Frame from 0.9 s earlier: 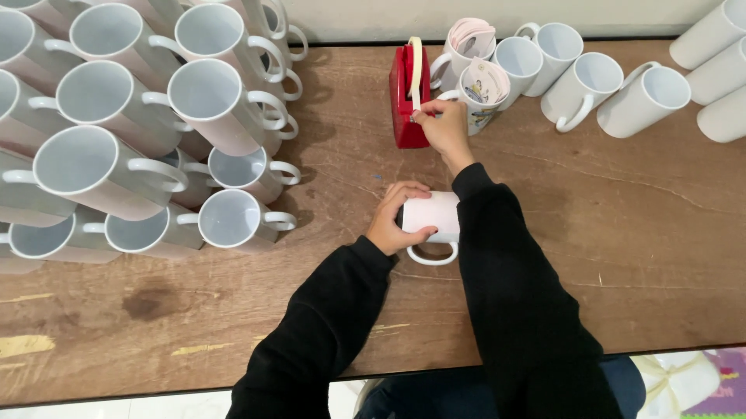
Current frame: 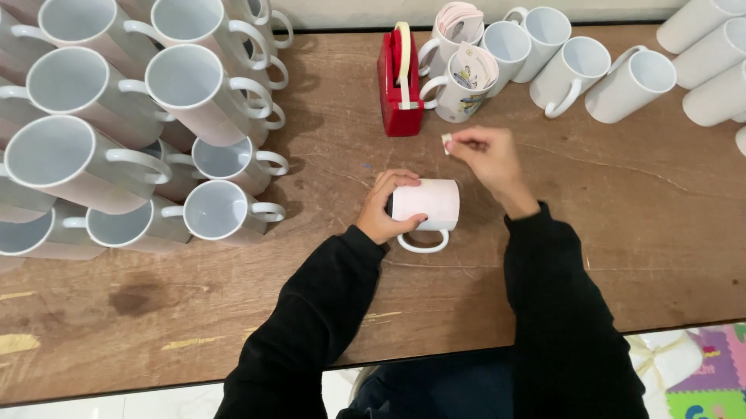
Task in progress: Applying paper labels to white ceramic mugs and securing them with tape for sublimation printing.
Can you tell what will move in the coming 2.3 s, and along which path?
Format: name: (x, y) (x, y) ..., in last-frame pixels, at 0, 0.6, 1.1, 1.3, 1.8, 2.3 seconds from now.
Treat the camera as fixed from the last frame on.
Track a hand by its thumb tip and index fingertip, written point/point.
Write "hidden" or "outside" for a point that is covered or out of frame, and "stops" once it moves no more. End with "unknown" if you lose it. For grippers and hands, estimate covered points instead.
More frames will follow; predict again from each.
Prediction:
small piece of tape: (446, 143) (441, 213) (437, 215) hidden hidden hidden
right hand: (445, 146)/(444, 136) (435, 217)/(453, 221) (433, 220)/(453, 227) (436, 206)/(452, 200) (429, 215)/(448, 195) (426, 234)/(445, 199)

